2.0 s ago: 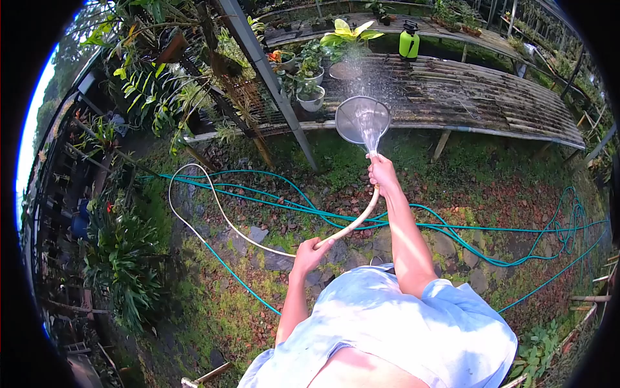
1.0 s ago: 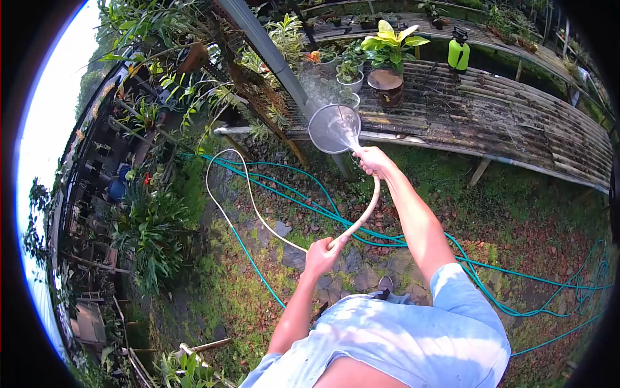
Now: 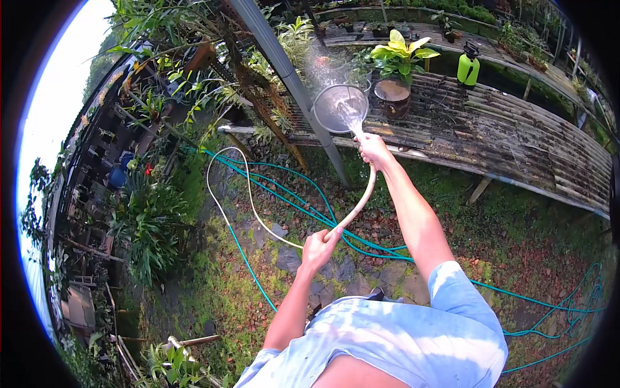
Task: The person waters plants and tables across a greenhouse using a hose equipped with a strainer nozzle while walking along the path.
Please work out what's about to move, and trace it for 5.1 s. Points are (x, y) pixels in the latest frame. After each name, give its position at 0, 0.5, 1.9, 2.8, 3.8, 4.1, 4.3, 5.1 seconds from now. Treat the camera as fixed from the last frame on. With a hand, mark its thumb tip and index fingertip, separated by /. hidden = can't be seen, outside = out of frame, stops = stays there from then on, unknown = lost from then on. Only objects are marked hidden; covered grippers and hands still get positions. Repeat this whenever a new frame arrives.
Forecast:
round mesh strainer: (341, 109) (339, 114) (355, 163) (325, 186) (349, 194) (386, 186) (403, 170) (369, 118)
beige garden hose: (361, 204) (364, 205) (341, 253) (295, 270) (330, 282) (371, 281) (399, 271) (398, 198)
left hand: (341, 230)/(329, 245) (339, 236)/(329, 249) (306, 262)/(295, 267) (265, 275)/(258, 279) (301, 287)/(288, 289) (336, 289)/(323, 293) (364, 288)/(347, 296) (381, 227)/(374, 244)
right hand: (358, 137)/(355, 141) (358, 142)/(354, 147) (366, 197)/(362, 197) (327, 221)/(325, 221) (355, 228)/(351, 229) (392, 223)/(388, 224) (414, 209)/(410, 210) (388, 143)/(385, 146)

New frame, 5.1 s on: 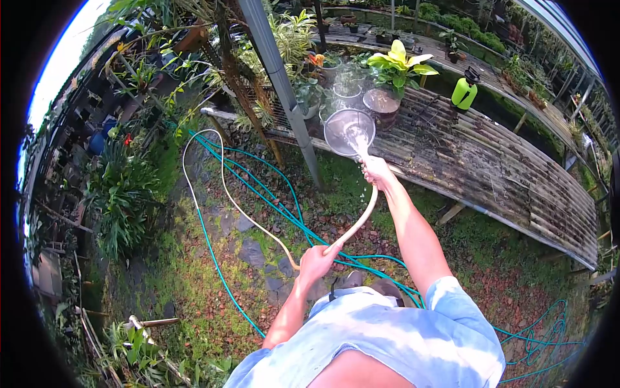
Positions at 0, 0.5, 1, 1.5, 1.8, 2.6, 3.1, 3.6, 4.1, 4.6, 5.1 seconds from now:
round mesh strainer: (349, 132) (339, 115) (355, 101) (367, 109) (361, 104) (386, 122) (400, 134) (390, 127) (408, 108) (415, 100) (415, 100)
beige garden hose: (362, 219) (363, 196) (379, 186) (386, 194) (382, 194) (390, 206) (391, 216) (381, 212) (388, 196) (397, 191) (400, 191)
left hand: (340, 247)/(332, 262) (349, 225)/(338, 244) (365, 217)/(355, 236) (364, 223)/(353, 238) (362, 222)/(352, 236) (366, 226)/(351, 238) (362, 232)/(346, 242) (355, 230)/(339, 241) (361, 220)/(346, 233) (370, 217)/(355, 232) (376, 215)/(361, 230)
right hand: (363, 161)/(359, 163) (352, 136)/(349, 143) (367, 128)/(364, 132) (380, 137)/(375, 142) (377, 134)/(372, 139) (394, 152)/(390, 155) (402, 170)/(400, 165) (395, 163)/(391, 160) (406, 146)/(402, 142) (413, 140)/(410, 136) (413, 140)/(410, 135)

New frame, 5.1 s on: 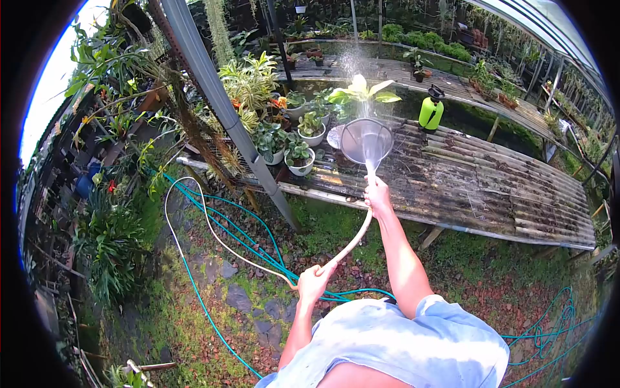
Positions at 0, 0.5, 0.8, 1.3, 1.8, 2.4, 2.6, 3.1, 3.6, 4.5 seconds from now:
round mesh strainer: (366, 141) (376, 141) (375, 139) (370, 137) (381, 133) (381, 130) (376, 125) (370, 122) (364, 123) (362, 129)
beige garden hose: (357, 238) (363, 236) (364, 236) (362, 231) (366, 229) (370, 228) (366, 225) (360, 218) (356, 219) (357, 227)
left hand: (334, 265)/(322, 280) (338, 263)/(325, 278) (340, 263)/(330, 275) (339, 260)/(328, 275) (342, 259)/(329, 273) (346, 257)/(333, 271) (343, 254)/(332, 268) (339, 249)/(328, 264) (335, 251)/(324, 266) (336, 255)/(325, 271)
right hand: (368, 182)/(365, 178) (376, 179)/(372, 178) (378, 177)/(373, 177) (372, 177)/(369, 173) (382, 170)/(376, 171) (386, 166)/(380, 168) (380, 161)/(374, 163) (372, 156)/(368, 158) (366, 161)/(363, 159) (366, 168)/(363, 164)

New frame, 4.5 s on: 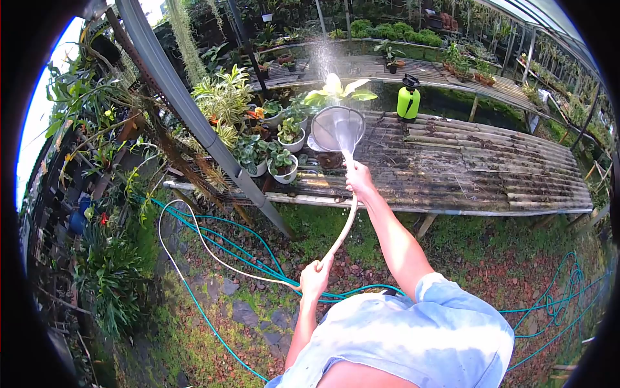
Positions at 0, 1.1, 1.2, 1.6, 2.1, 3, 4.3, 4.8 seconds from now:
round mesh strainer: (338, 129) (349, 121) (349, 121) (351, 117) (347, 116) (346, 92) (344, 101) (347, 102)
beige garden hose: (347, 227) (352, 218) (353, 216) (355, 215) (344, 215) (353, 173) (351, 189) (350, 190)
left hand: (330, 258)/(321, 275) (334, 253)/(325, 270) (335, 253)/(326, 270) (340, 249)/(332, 264) (325, 245)/(317, 260) (341, 198)/(336, 216) (336, 219)/(329, 235) (333, 222)/(326, 239)
right hand: (347, 167)/(343, 164) (355, 157)/(351, 157) (356, 155)/(351, 158) (360, 151)/(355, 153) (353, 148)/(349, 150) (354, 118)/(350, 121) (353, 130)/(348, 132) (353, 132)/(350, 134)

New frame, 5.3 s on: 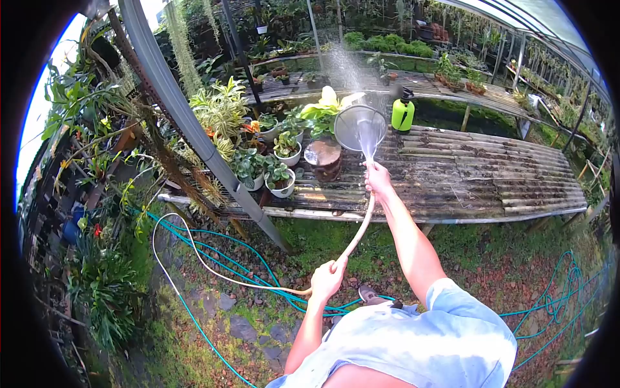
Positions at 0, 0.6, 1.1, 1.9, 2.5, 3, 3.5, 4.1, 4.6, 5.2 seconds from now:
round mesh strainer: (360, 128) (428, 143) (459, 152) (476, 158) (480, 128) (486, 126) (487, 132) (482, 130) (476, 116) (480, 120)
beige garden hose: (363, 228) (426, 250) (464, 260) (469, 260) (490, 212) (499, 199) (498, 204) (492, 208) (487, 187) (493, 184)
left hand: (344, 260)/(336, 275) (412, 284)/(401, 300) (453, 293)/(441, 309) (459, 291)/(446, 308) (494, 235)/(484, 252) (504, 221)/(498, 238) (499, 227)/(491, 242) (493, 235)/(484, 251) (490, 210)/(484, 225) (495, 204)/(490, 220)
right hand: (368, 162)/(363, 164) (433, 181)/(426, 182) (464, 191)/(458, 193) (477, 195)/(471, 195) (483, 155)/(478, 157) (491, 151)/(487, 152) (491, 156)/(487, 157) (485, 156)/(481, 158) (479, 141)/(474, 141) (485, 144)/(480, 146)

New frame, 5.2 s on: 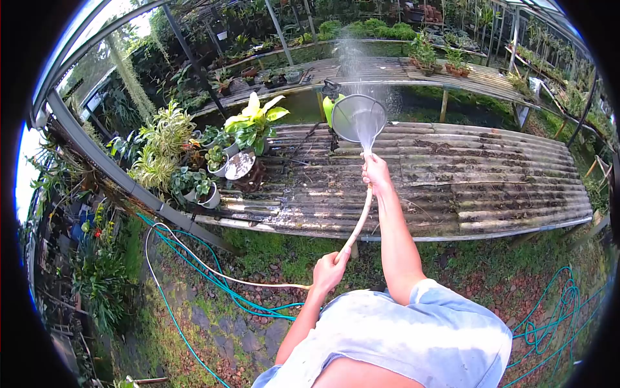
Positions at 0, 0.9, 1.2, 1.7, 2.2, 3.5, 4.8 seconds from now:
left hand: (348, 250)/(340, 269) (347, 256)/(341, 274) (344, 253)/(336, 272) (343, 254)/(336, 273) (345, 251)/(337, 269) (348, 241)/(340, 259) (341, 239)/(335, 257)

